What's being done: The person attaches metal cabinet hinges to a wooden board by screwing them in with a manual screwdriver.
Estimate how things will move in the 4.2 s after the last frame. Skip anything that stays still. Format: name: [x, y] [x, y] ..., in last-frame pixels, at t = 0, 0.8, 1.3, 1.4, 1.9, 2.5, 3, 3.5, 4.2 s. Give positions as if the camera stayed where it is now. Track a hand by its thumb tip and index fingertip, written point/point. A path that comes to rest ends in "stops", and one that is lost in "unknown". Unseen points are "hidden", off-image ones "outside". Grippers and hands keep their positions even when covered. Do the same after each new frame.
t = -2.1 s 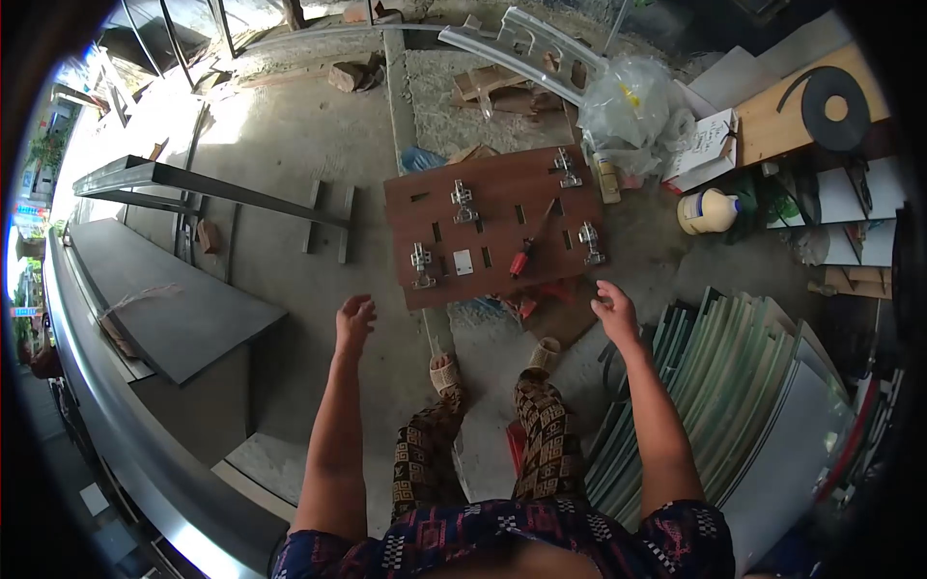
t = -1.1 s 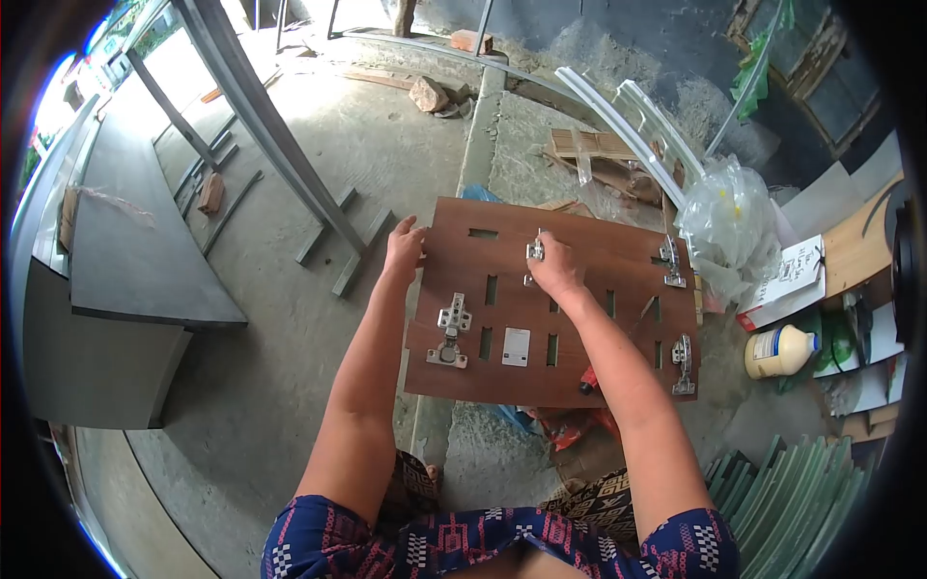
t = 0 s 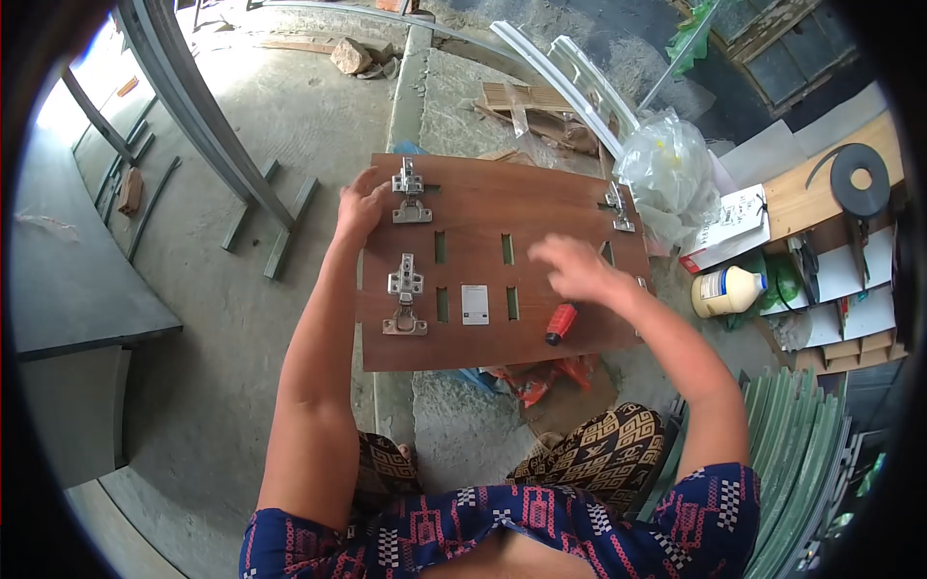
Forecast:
red-handled screwdriver: [565, 317] [565, 147] [476, 102] [461, 102] [443, 119] [438, 118] [433, 124] [435, 109] [432, 125]
left hand: [388, 186]/[373, 167] [601, 517]/[666, 535] [490, 481]/[545, 389] [414, 113]/[432, 88] [442, 159]/[429, 138] [446, 152]/[434, 135] [448, 145]/[436, 134] [449, 149]/[433, 142] [450, 154]/[436, 137]
right hand: [559, 274]/[535, 257] [559, 158]/[568, 130] [470, 94]/[491, 73] [452, 98]/[471, 72] [428, 120]/[449, 96] [433, 118]/[439, 76] [432, 124]/[433, 86] [440, 122]/[447, 96] [432, 122]/[432, 93]

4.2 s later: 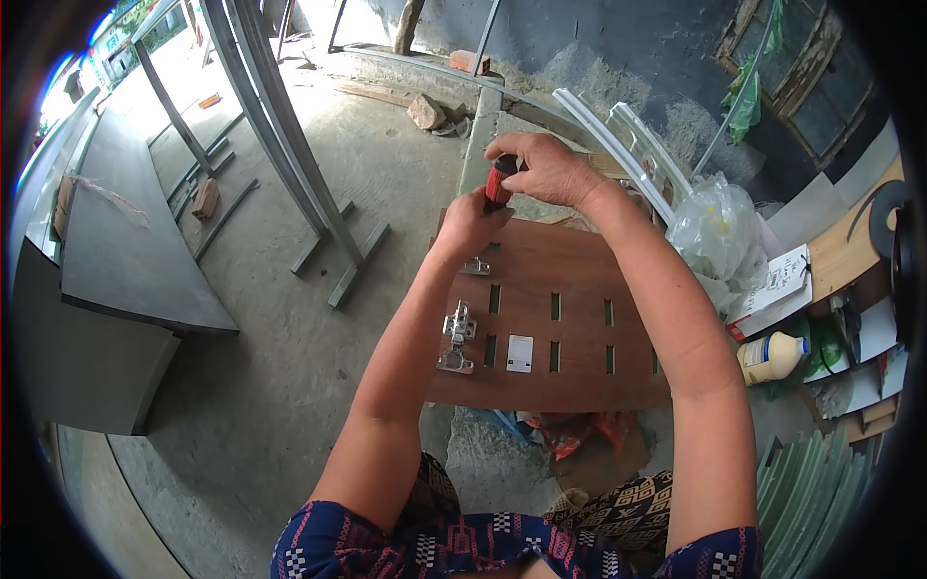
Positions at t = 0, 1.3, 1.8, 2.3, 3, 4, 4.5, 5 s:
red-handled screwdriver: [497, 188] [468, 188] [462, 190] [465, 190] [468, 189] [510, 196] [512, 219] [508, 219]
left hand: [510, 215]/[499, 199] [485, 204]/[476, 195] [480, 208]/[474, 195] [484, 209]/[476, 195] [485, 209]/[477, 195] [527, 223]/[515, 215] [525, 243]/[515, 235] [520, 247]/[511, 237]
right hand: [494, 186]/[496, 161] [460, 170]/[477, 158] [468, 172]/[463, 159] [464, 177]/[469, 165] [464, 172]/[473, 160] [512, 167]/[524, 156] [522, 198]/[525, 186] [516, 199]/[534, 188]

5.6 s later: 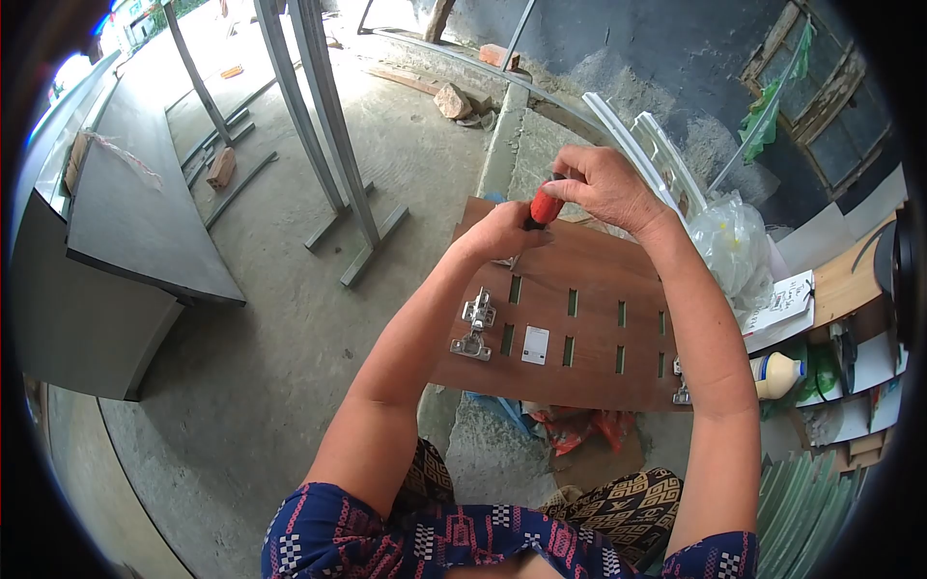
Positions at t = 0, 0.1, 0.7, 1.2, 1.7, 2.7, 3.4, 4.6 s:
red-handled screwdriver: [542, 211] [541, 209] [502, 203] [489, 205] [491, 205] [508, 209] [538, 255] [529, 258]
left hand: [549, 241]/[540, 224] [548, 242]/[539, 223] [508, 239]/[508, 226] [497, 240]/[500, 227] [498, 241]/[501, 225] [517, 244]/[516, 228] [536, 288]/[536, 272] [525, 298]/[534, 281]
right hand: [557, 185]/[562, 176] [552, 189]/[556, 176] [515, 183]/[522, 171] [495, 185]/[505, 174] [493, 185]/[499, 178] [511, 191]/[527, 182] [547, 236]/[566, 231] [537, 245]/[554, 233]

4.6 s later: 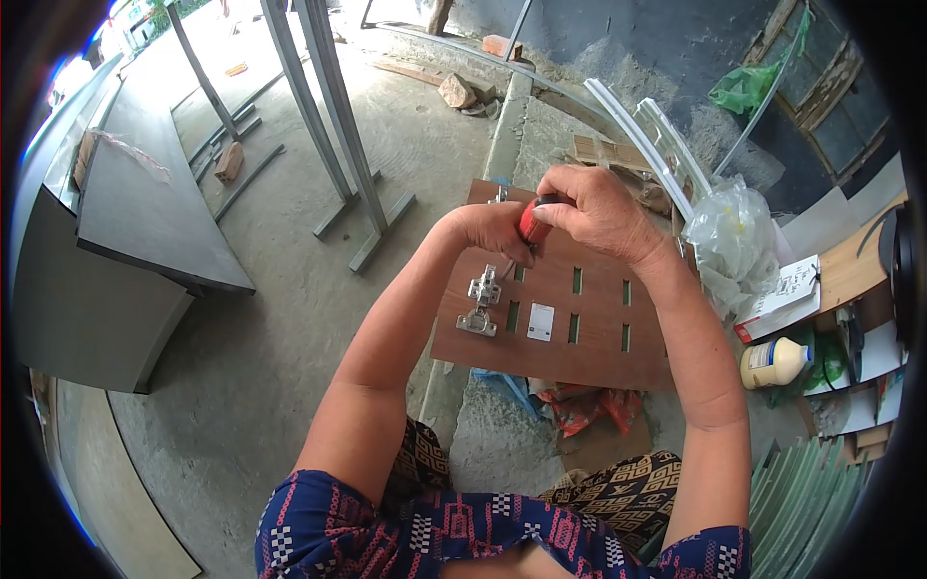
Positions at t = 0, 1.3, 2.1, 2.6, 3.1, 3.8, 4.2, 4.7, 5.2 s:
red-handled screwdriver: [530, 229] [490, 217] [491, 223] [492, 224] [487, 223] [487, 238] [485, 251] stops
left hand: [528, 270]/[537, 254] [493, 254]/[503, 235] [495, 264]/[502, 245] [496, 264]/[504, 243] [494, 259]/[500, 242] [494, 283]/[497, 264] [495, 294]/[498, 277] stops
right hand: [536, 212]/[553, 201] [482, 205]/[506, 194] [499, 207]/[513, 196] [494, 210]/[508, 199] [484, 207]/[505, 191] [486, 216]/[510, 206] [479, 232]/[504, 220] [488, 239]/[498, 223] [494, 242]/[499, 221]

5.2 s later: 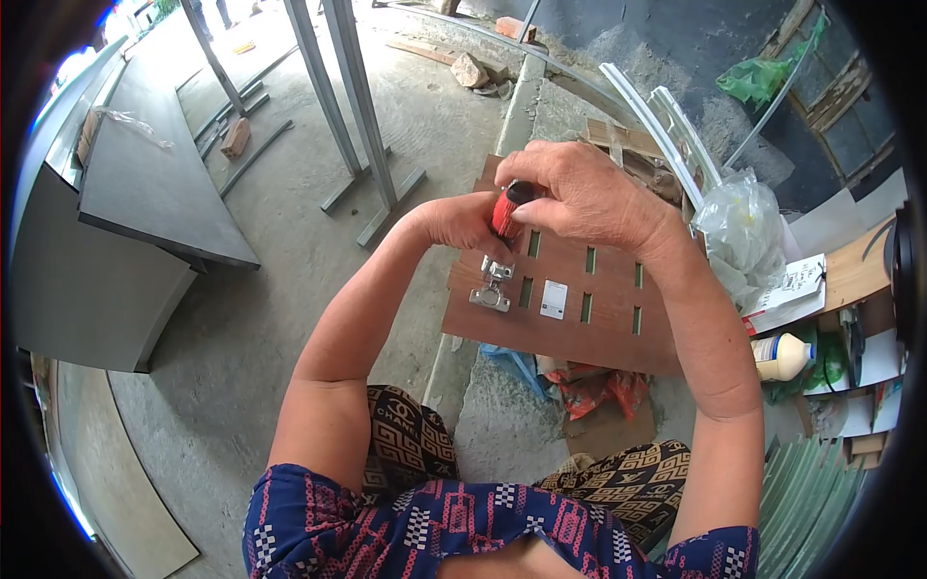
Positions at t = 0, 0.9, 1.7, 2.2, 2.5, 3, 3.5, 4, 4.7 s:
red-handled screwdriver: [505, 219] [506, 221] [560, 254] [549, 250] [550, 252] [549, 250] [544, 237] [471, 256] [471, 247]
left hand: [508, 269]/[515, 250] [506, 269]/[513, 252] [550, 294]/[553, 275] [537, 294]/[548, 272] [536, 297]/[545, 276] [538, 297]/[547, 276] [541, 290]/[548, 268] [485, 299]/[499, 261] [483, 300]/[492, 278]
right hand: [521, 207]/[525, 188] [520, 206]/[528, 192] [575, 244]/[601, 233] [570, 236]/[577, 224] [561, 241]/[582, 222] [566, 236]/[585, 222] [572, 228]/[572, 214] [479, 260]/[486, 240] [483, 258]/[503, 231]

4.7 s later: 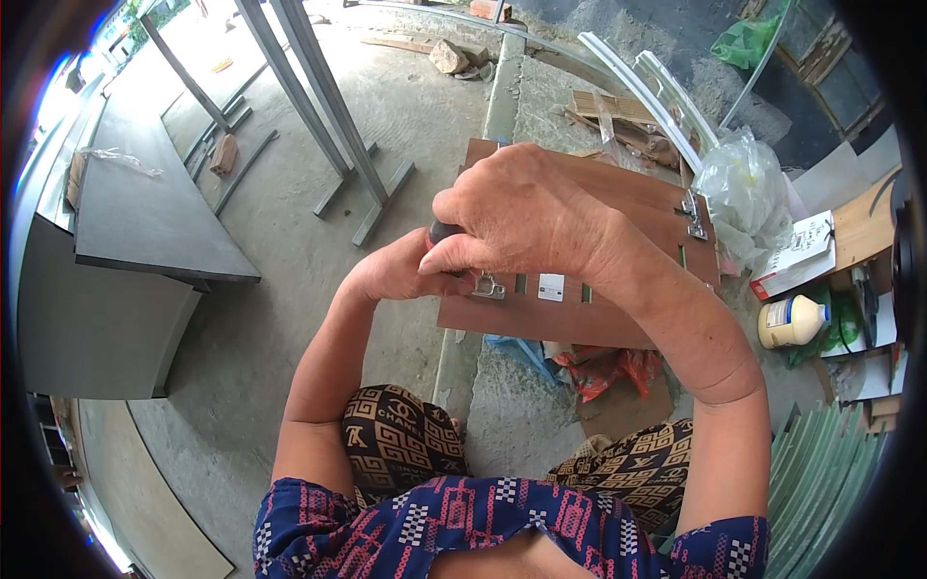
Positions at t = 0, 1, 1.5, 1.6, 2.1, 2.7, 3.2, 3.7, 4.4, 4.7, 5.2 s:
red-handled screwdriver: [446, 240] [458, 243] [458, 261] [462, 261] [459, 264] [455, 257] [457, 254] [455, 254] [468, 249] stops
left hand: [468, 293]/[475, 268] [476, 297]/[482, 278] [476, 300]/[485, 276] [478, 295]/[485, 271] [478, 296]/[484, 276] [476, 294]/[485, 269] [476, 291]/[483, 270] [479, 288]/[483, 266] [490, 283]/[499, 258] [492, 281]/[499, 253] [485, 286]/[492, 261]
right hand: [455, 251]/[475, 219] [452, 253]/[479, 236] [462, 261]/[482, 241] [473, 254]/[483, 241] [452, 243]/[472, 222] [456, 239]/[459, 221] [463, 235]/[468, 223] [453, 232]/[468, 217] [468, 230]/[476, 213] [450, 227]/[474, 207] [477, 238]/[484, 222]

